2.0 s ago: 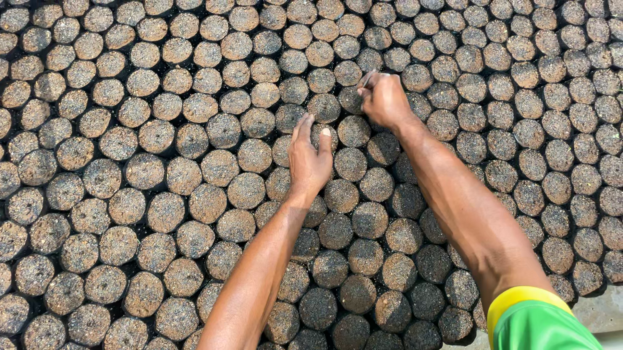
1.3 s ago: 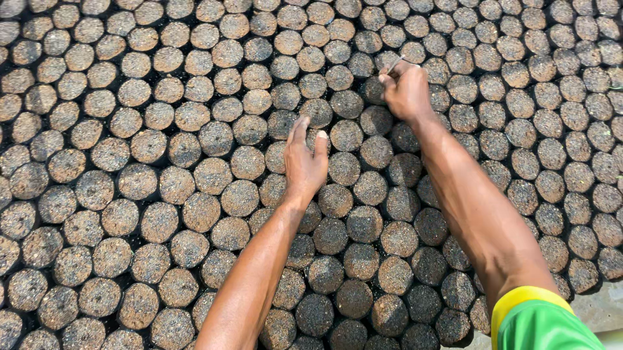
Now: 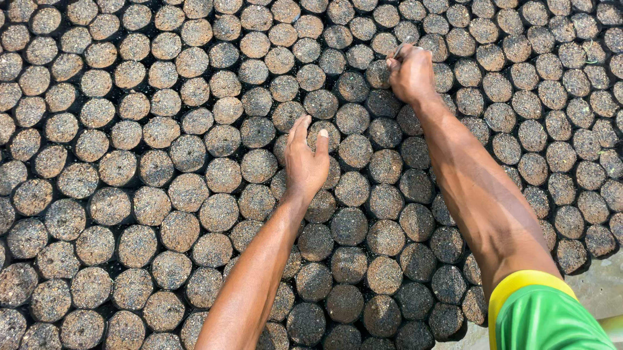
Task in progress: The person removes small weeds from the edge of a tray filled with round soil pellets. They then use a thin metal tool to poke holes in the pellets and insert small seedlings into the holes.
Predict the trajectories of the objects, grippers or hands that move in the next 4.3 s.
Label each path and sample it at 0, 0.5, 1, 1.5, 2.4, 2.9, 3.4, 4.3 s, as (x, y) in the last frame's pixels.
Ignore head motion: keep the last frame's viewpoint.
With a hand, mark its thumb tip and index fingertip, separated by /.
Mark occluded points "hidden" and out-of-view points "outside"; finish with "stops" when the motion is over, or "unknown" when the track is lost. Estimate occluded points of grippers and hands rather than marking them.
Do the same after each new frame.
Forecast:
thin metal poking tool: (401, 49) (401, 54) (430, 44) (416, 49) (395, 58) (363, 61) (362, 51) (120, 164)
left hand: (322, 133)/(306, 116) (322, 134)/(306, 118) (327, 137)/(312, 121) (318, 141)/(304, 126) (207, 185)/(191, 175) (226, 181)/(213, 169) (212, 188)/(199, 176) (122, 238)/(103, 233)
right hand: (396, 61)/(390, 68) (387, 67)/(395, 72) (426, 52)/(420, 56) (422, 61)/(429, 62) (428, 53)/(418, 39) (378, 68)/(386, 68) (381, 63)/(388, 53) (124, 177)/(123, 173)

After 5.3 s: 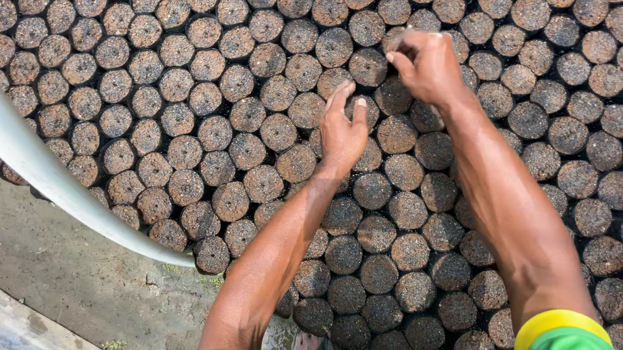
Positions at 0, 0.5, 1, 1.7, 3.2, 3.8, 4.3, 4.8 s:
thin metal poking tool: (401, 39) (408, 74) (404, 76) (441, 98) (475, 111) (532, 134) (502, 137) (570, 148)
left hand: (361, 101)/(352, 85) (378, 109)/(370, 91) (387, 113)/(379, 95) (410, 122)/(404, 102) (444, 133)/(441, 110) (477, 149)/(476, 127) (480, 153)/(479, 131) (500, 161)/(502, 138)
right hand: (393, 54)/(394, 54) (401, 86)/(401, 81) (397, 92)/(408, 88) (431, 108)/(431, 106) (461, 119)/(476, 118) (513, 140)/(509, 140) (492, 142)/(502, 146) (552, 152)/(551, 150)

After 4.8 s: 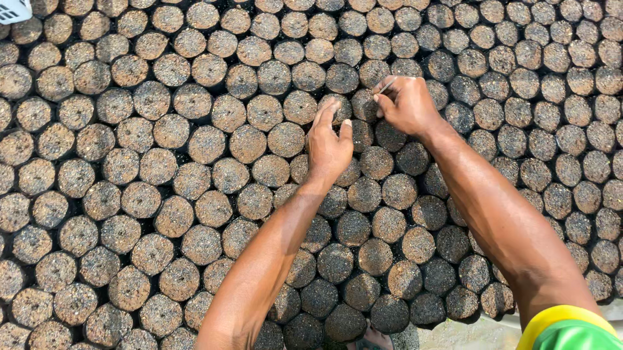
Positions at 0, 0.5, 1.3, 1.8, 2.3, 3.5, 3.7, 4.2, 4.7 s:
thin metal poking tool: (386, 87) (384, 91) (428, 84) (417, 94) (433, 82) (453, 86) (496, 76) (487, 84) (487, 77)
left hand: (346, 122)/(337, 103) (354, 121)/(346, 102) (375, 124)/(368, 103) (380, 124)/(374, 103) (388, 123)/(382, 103) (409, 127)/(403, 105) (411, 128)/(407, 106) (417, 131)/(412, 108) (420, 132)/(417, 109)
right hand: (376, 96)/(375, 94) (377, 99)/(377, 96) (414, 92)/(413, 94) (411, 100)/(407, 100) (418, 91)/(419, 90) (441, 92)/(442, 93) (481, 84)/(477, 90) (476, 90)/(470, 96) (475, 85)/(472, 91)

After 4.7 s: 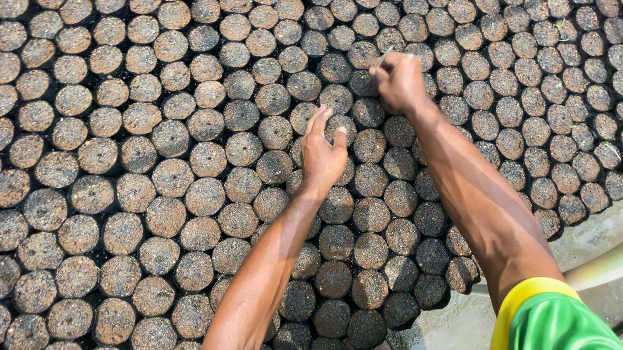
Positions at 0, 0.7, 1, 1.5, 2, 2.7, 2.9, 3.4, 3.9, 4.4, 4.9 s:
thin metal poking tool: (383, 58) (402, 52) (395, 57) (437, 59) (376, 80) (88, 179) (54, 193) (69, 194) (63, 198) (104, 197) (117, 208)
left hand: (340, 130)/(329, 110) (344, 131)/(333, 111) (342, 134)/(331, 115) (341, 135)/(331, 116) (316, 145)/(306, 129) (112, 237)/(82, 234) (90, 257)/(59, 254) (92, 257)/(62, 254) (103, 253)/(73, 251) (113, 248)/(85, 244) (129, 240)/(102, 237)
right hand: (375, 68)/(376, 74) (403, 62)/(396, 65) (385, 68)/(393, 73) (428, 64)/(427, 68) (372, 84)/(370, 84) (90, 193)/(94, 192) (61, 206)/(63, 204) (77, 199)/(81, 202) (67, 209)/(70, 203) (113, 206)/(115, 205) (120, 218)/(126, 206)

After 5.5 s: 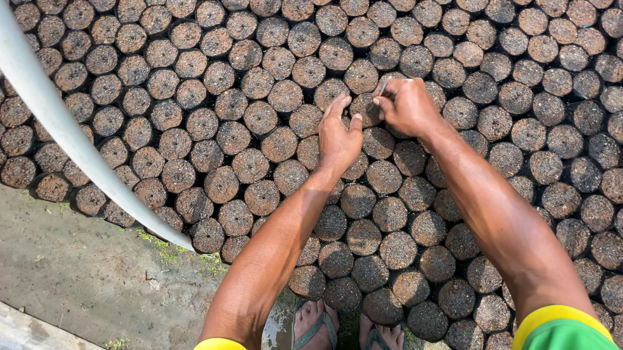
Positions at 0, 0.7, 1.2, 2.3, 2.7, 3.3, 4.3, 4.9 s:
thin metal poking tool: (383, 88) (389, 96) (426, 105) (466, 123) (455, 129) (477, 125) (481, 144) (546, 151)
left hand: (357, 117)/(348, 99) (369, 121)/(360, 103) (394, 128)/(388, 109) (421, 139)/(419, 120) (428, 144)/(426, 125) (435, 147)/(435, 128) (463, 159)/(464, 139) (482, 168)/(484, 146)
right hand: (376, 100)/(378, 99) (381, 103)/(388, 101) (416, 114)/(417, 113) (452, 132)/(455, 136) (455, 136)/(450, 140) (463, 133)/(466, 136) (474, 148)/(484, 152) (529, 153)/(528, 156)

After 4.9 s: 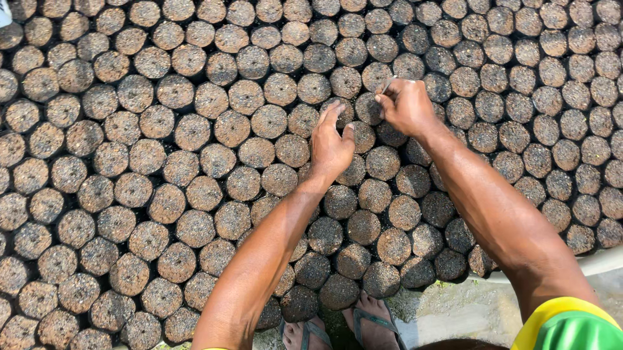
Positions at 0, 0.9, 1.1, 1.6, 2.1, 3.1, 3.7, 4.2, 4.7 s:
thin metal poking tool: (387, 87) (420, 78) (437, 78) (424, 87) (463, 71) (490, 70) (496, 78) hidden hidden
left hand: (349, 127)/(342, 106) (363, 126)/(357, 106) (369, 126)/(363, 106) (377, 126)/(372, 106) (387, 125)/(383, 104) (398, 128)/(395, 106) (408, 131)/(408, 111) (370, 136)/(365, 116) (272, 134)/(261, 117)
right hand: (377, 94)/(378, 97) (403, 85)/(403, 89) (422, 85)/(421, 88) (414, 92)/(415, 95) (442, 79)/(440, 82) (470, 77)/(470, 84) (480, 83)/(479, 90) (460, 88)/(475, 95) (397, 51)/(401, 56)

